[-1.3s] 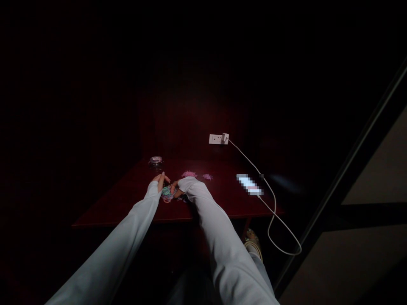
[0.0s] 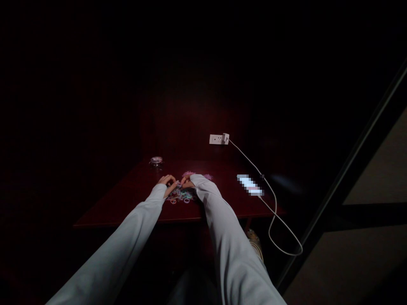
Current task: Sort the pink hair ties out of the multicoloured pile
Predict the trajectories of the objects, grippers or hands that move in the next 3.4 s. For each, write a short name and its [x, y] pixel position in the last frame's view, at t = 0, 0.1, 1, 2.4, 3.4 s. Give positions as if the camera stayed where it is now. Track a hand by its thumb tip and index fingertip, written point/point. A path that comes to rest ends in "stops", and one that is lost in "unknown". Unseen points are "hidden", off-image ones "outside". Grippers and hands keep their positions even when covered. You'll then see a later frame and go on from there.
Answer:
right hand: [181, 188]/[180, 186] [180, 188]/[181, 186] [181, 189]/[179, 185] [187, 182]/[188, 184] [184, 185]/[184, 187]

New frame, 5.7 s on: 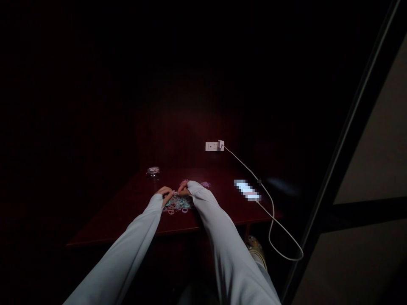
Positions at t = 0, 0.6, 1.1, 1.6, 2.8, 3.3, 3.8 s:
pink hair tie: [175, 193] [176, 192] [206, 182] [207, 184] hidden hidden hidden
left hand: [174, 192]/[173, 196] [174, 191]/[172, 195] [174, 189]/[173, 194] [174, 190]/[174, 195] [164, 193]/[171, 191] [162, 188]/[167, 189] [164, 189]/[168, 190]

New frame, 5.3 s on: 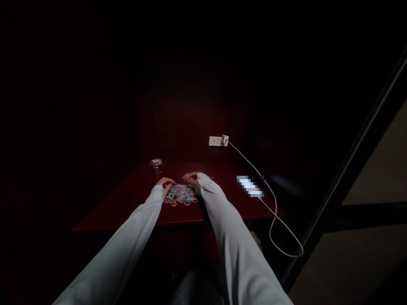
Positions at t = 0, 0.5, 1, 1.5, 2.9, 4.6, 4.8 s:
pink hair tie: hidden hidden hidden [182, 191] [184, 181] [195, 176] hidden
right hand: [185, 182]/[185, 180] [187, 187]/[187, 185] [187, 193]/[183, 191] [182, 194]/[182, 192] [183, 182]/[184, 181] [194, 173]/[194, 177] [190, 171]/[191, 180]

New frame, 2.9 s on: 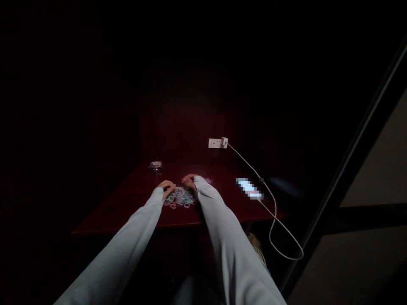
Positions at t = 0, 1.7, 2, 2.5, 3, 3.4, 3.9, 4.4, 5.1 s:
pink hair tie: [183, 183] [194, 178] hidden hidden hidden hidden hidden hidden hidden
right hand: [182, 184]/[183, 183] [193, 176]/[194, 179] [189, 173]/[190, 182] [179, 196]/[175, 188] unknown

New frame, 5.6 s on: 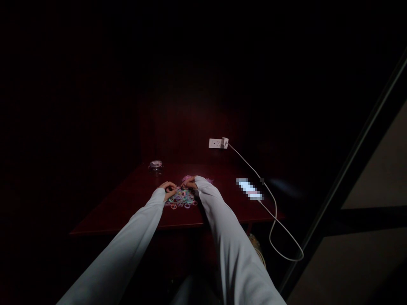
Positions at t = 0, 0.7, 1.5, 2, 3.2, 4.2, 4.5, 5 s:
left hand: [176, 190]/[175, 189] [177, 185]/[175, 188] [179, 188]/[177, 190] [178, 188]/[176, 192] [177, 184]/[174, 191] [176, 182]/[172, 190] stops
right hand: [184, 186]/[182, 188] [177, 188]/[178, 189] [174, 183]/[175, 185] unknown

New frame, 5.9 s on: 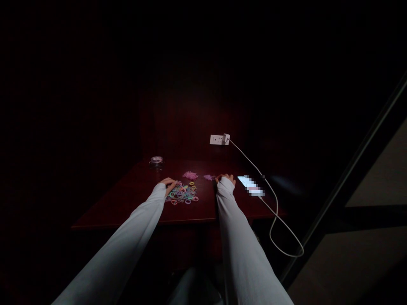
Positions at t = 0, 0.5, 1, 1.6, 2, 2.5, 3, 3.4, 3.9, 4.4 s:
pink hair tie: hidden hidden [179, 182] [180, 181] [179, 181] [191, 175] [214, 170] [211, 177] hidden hidden
left hand: [179, 181]/[177, 185] [179, 181]/[177, 186] [178, 182]/[178, 184] [179, 180]/[178, 184] [179, 182]/[179, 185] [177, 180]/[176, 184] [176, 181]/[177, 184] [176, 181]/[178, 184] [185, 192]/[181, 181] [160, 168]/[170, 173]
right hand: [217, 178]/[217, 180] [213, 177]/[215, 176] [194, 175]/[191, 175] [182, 179]/[180, 180] [178, 181]/[180, 182] [191, 174]/[191, 176] [216, 169]/[216, 171] [216, 174]/[215, 177] [211, 181]/[210, 175] [189, 182]/[188, 182]

